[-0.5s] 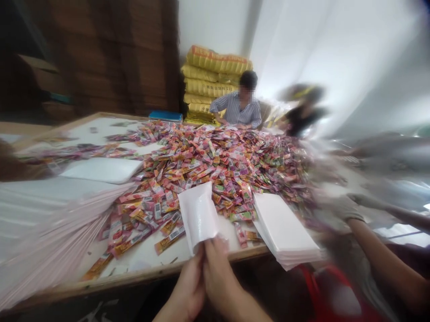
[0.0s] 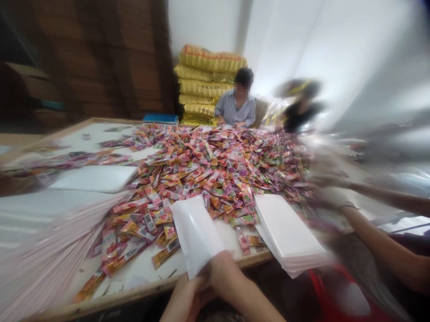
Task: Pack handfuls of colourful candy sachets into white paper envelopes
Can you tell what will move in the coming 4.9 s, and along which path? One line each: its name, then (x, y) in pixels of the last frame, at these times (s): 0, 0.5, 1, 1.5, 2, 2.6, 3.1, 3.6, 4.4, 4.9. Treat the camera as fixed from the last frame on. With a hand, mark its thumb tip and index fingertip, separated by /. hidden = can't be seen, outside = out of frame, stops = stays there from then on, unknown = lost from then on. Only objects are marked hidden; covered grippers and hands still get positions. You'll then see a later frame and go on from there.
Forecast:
white padded envelope: (197, 233) (207, 240) (210, 239) (210, 251) (198, 245) (198, 251) (191, 251) (190, 253) hidden hidden
left hand: (218, 271)/(216, 249) (204, 245)/(207, 245) (219, 280)/(230, 261) (209, 296)/(222, 293) (185, 267)/(182, 279) (174, 294)/(177, 290) (160, 284)/(162, 285) (165, 279)/(159, 294) unknown

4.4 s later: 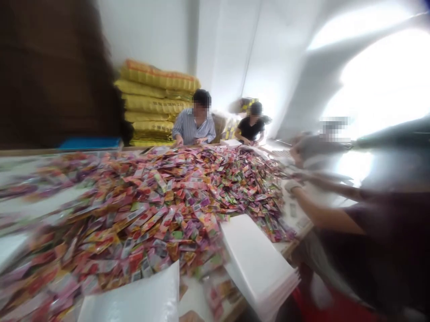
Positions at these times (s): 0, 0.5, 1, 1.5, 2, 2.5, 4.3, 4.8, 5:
handful of colourful candy sachets: hidden hidden hidden (165, 215) (181, 224) (183, 231) (132, 269) (164, 260) (133, 284)

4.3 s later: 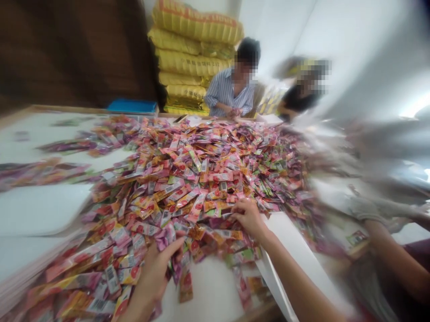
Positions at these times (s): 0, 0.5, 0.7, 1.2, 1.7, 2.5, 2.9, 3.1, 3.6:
handful of colourful candy sachets: (169, 246) (199, 245) (171, 262) (155, 295) outside outside outside outside outside
left hand: (186, 238)/(186, 236) (209, 235)/(210, 229) (181, 257)/(180, 265) unknown
right hand: (235, 215)/(233, 214) (215, 260)/(213, 258) (227, 283)/(222, 283) (244, 208)/(243, 206) (223, 237)/(220, 224) (201, 229)/(203, 221) (196, 228)/(196, 225) (199, 235)/(199, 227) (198, 233)/(202, 232)

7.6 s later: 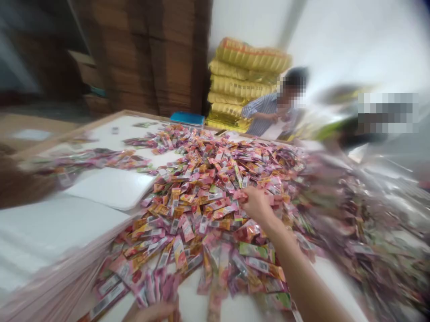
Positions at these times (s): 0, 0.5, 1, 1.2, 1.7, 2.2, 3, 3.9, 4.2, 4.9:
handful of colourful candy sachets: (158, 293) (173, 292) outside outside outside (251, 299) (231, 317) outside (225, 320) outside
left hand: (180, 299)/(178, 290) (192, 283)/(199, 277) outside/(212, 302) outside/(216, 300) outside (269, 298)/(269, 304) outside/(243, 312) outside/(217, 299) outside/(245, 302) outside/(228, 311)
right hand: (244, 199)/(240, 201) (224, 232)/(230, 237) (210, 306)/(210, 273) (195, 320)/(200, 278) (266, 243)/(264, 243) (295, 290)/(289, 276) (273, 259)/(275, 251) (270, 267)/(266, 253) (268, 276)/(259, 261) (238, 269)/(233, 262)

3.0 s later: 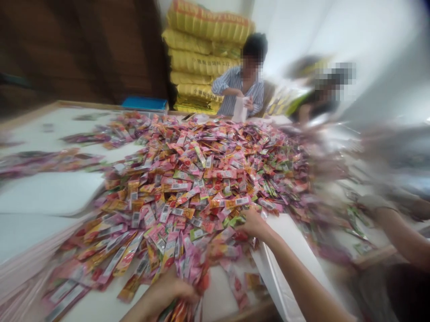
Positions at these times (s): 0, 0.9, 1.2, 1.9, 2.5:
handful of colourful candy sachets: (188, 286) (160, 305) (179, 291) (157, 310) (158, 305)
left hand: (199, 296)/(201, 279) (164, 319)/(178, 275) (190, 303)/(201, 270) (170, 313)/(185, 282) (179, 309)/(184, 295)
right hand: (237, 227)/(240, 220) (230, 234)/(229, 223) (229, 242)/(223, 232) (202, 244)/(198, 239) (170, 266)/(172, 246)

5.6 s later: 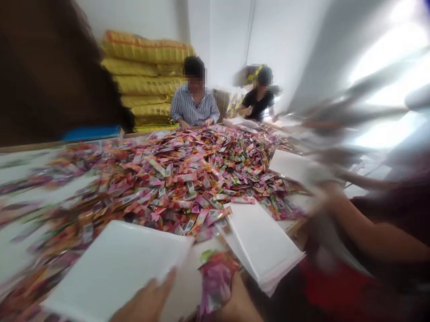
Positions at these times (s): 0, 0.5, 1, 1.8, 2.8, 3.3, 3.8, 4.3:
handful of colourful candy sachets: (216, 279) (207, 273) (168, 282) (180, 255) (177, 306) outside outside (168, 307)
white padded envelope: (121, 273) (145, 274) (138, 283) (149, 236) (171, 236) (177, 248) (169, 254) (169, 255)
left hand: (169, 321)/(178, 284) (177, 288)/(178, 278) (168, 273)/(166, 279) (170, 276)/(175, 278) (182, 294)/(178, 272) (175, 312)/(179, 287) (173, 311)/(174, 286) outside/(173, 287)
right hand: (209, 297)/(217, 261) (186, 295)/(196, 255) (177, 287)/(176, 256) (179, 272)/(181, 266) (181, 282)/(185, 274) (186, 296)/(190, 294) outside/(178, 289) (172, 311)/(176, 290)

